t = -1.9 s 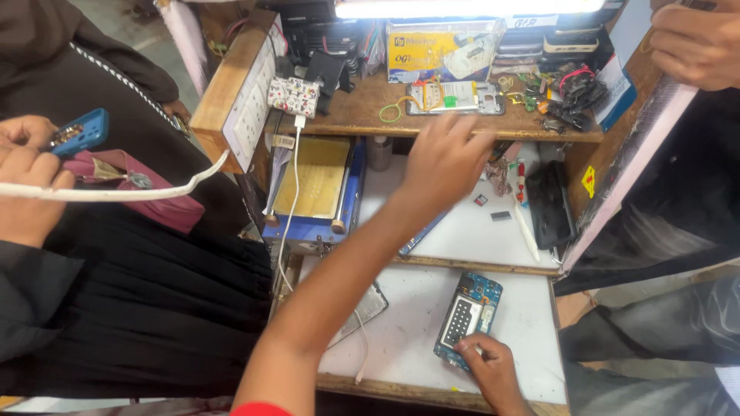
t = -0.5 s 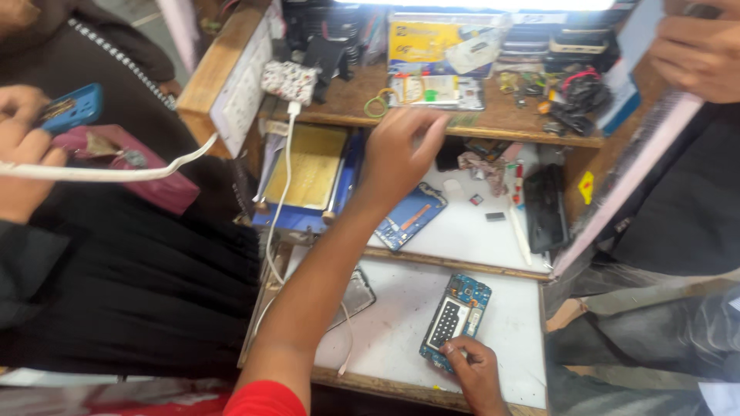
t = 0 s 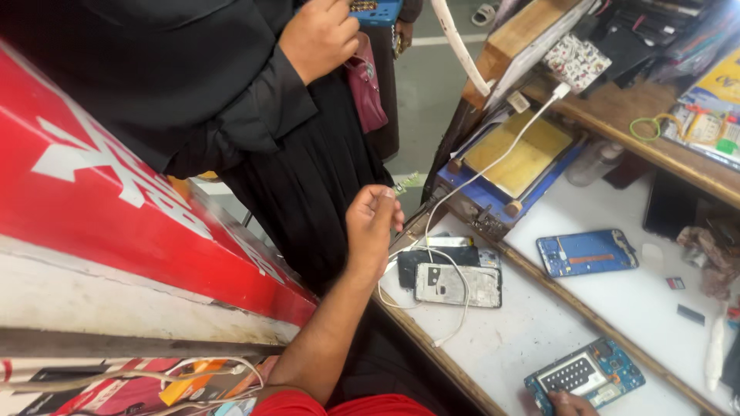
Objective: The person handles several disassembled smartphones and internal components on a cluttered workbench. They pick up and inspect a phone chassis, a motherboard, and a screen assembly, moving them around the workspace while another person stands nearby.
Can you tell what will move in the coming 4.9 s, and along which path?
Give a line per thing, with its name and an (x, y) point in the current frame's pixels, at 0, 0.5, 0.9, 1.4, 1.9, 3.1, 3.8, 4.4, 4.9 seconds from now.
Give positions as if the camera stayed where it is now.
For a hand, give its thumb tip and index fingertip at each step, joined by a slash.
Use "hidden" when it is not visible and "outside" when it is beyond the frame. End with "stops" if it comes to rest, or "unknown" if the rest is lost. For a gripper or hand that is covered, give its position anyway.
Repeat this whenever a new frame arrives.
opened phone with exposed blue motherboard: (584, 377) (591, 375) (583, 381) (590, 379) (596, 377) (598, 363) (583, 379) (615, 379) (602, 375)
small green circuit board: (407, 183) (397, 190) (611, 268) hidden hidden hidden hidden hidden hidden
small green board with dark flex cable: hidden hidden hidden hidden outside (395, 170) outside hidden hidden
left hand: (389, 190)/(394, 195) (384, 195)/(386, 197) (613, 243)/(618, 244) outside outside (381, 158)/(387, 157) (739, 217)/outside (596, 376)/(616, 362) (557, 382)/(567, 370)
right hand: (556, 380)/(548, 381) (567, 394)/(558, 393) (561, 398)/(550, 395) (566, 393)/(556, 392) (570, 392)/(559, 390) (579, 380)/(569, 381) (561, 400)/(552, 397) (568, 408)/(559, 407) (550, 401)/(544, 398)

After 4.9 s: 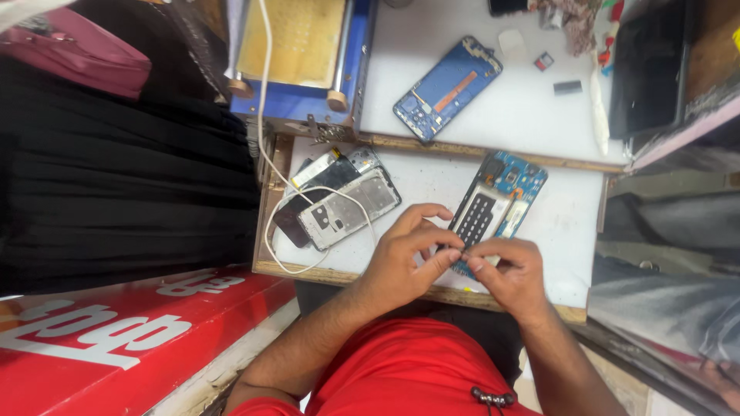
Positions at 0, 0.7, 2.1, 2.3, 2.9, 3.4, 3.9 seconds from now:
opened phone with exposed blue motherboard: (496, 213) (512, 197) (506, 196) (498, 203) (482, 222) (477, 229) (470, 217)
left hand: (454, 257)/(457, 241) (450, 255)/(453, 246) (454, 250)/(458, 220) (448, 251)/(453, 222) (436, 237)/(443, 217) (433, 244)/(427, 221) (394, 267)/(385, 245)
right hand: (472, 257)/(468, 256) (482, 257)/(492, 224) (491, 249)/(559, 195) (484, 250)/(554, 200) (525, 234)/(543, 199) (531, 242)/(528, 228) (533, 239)/(531, 229)

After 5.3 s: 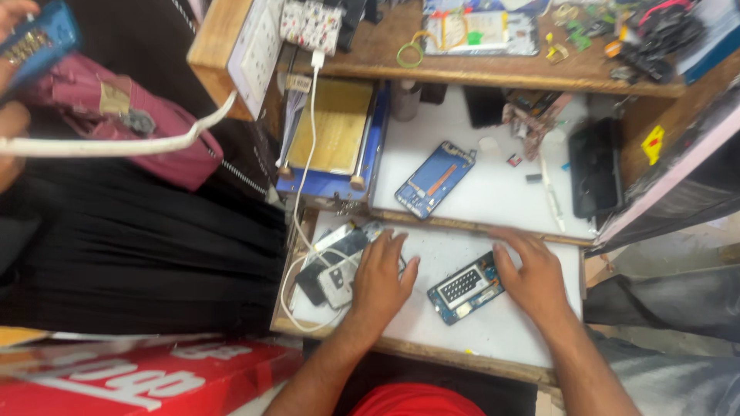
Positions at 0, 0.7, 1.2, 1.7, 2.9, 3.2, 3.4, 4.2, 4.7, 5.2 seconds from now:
blue phone back cover: (436, 180) (436, 180) (436, 180) (436, 180) (436, 180) (436, 180) (436, 180) (436, 180) (436, 180) (472, 184)
left hand: (418, 261)/(405, 233) (434, 238)/(416, 204) (402, 328)/(401, 315) (397, 297)/(394, 281) (440, 225)/(427, 182) (457, 200)/(446, 167) (485, 157)/(477, 127) (462, 315)/(466, 277) (434, 240)/(424, 204) (439, 234)/(432, 201)
right hand: (498, 247)/(494, 229) (510, 243)/(507, 225) (516, 287)/(516, 263) (519, 292)/(517, 269) (515, 272)/(509, 252) (515, 273)/(509, 256) (519, 273)/(512, 256) (527, 277)/(517, 255) stops

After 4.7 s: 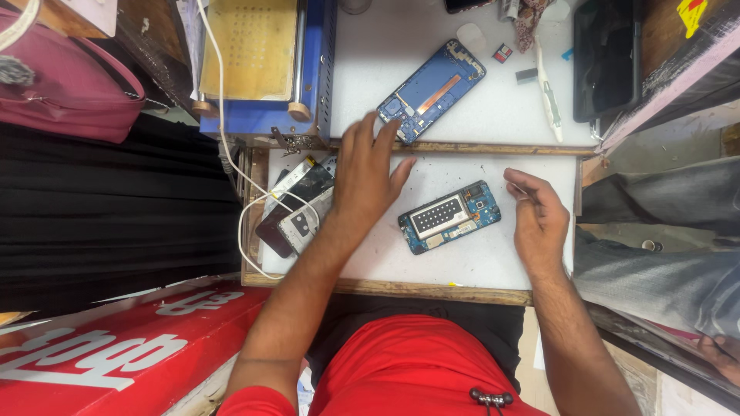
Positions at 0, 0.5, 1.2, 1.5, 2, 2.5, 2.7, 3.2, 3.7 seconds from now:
blue phone back cover: (431, 91) (444, 104) (456, 117) (452, 90) (440, 65) (402, 50) (409, 71) (405, 88) (451, 209)
left hand: (413, 168)/(396, 126) (419, 160)/(407, 120) (416, 161)/(414, 130) (402, 112)/(405, 110) (369, 69)/(389, 79) (357, 88)/(377, 91) (363, 98)/(379, 99) (368, 121)/(382, 120) (392, 197)/(409, 195)
right hand: (525, 199)/(512, 176) (527, 202)/(515, 179) (526, 197)/(513, 176) (527, 197)/(514, 177) (527, 198)/(512, 176) (526, 199)/(513, 177) (527, 198)/(514, 176) (526, 190)/(516, 173) (516, 196)/(453, 193)

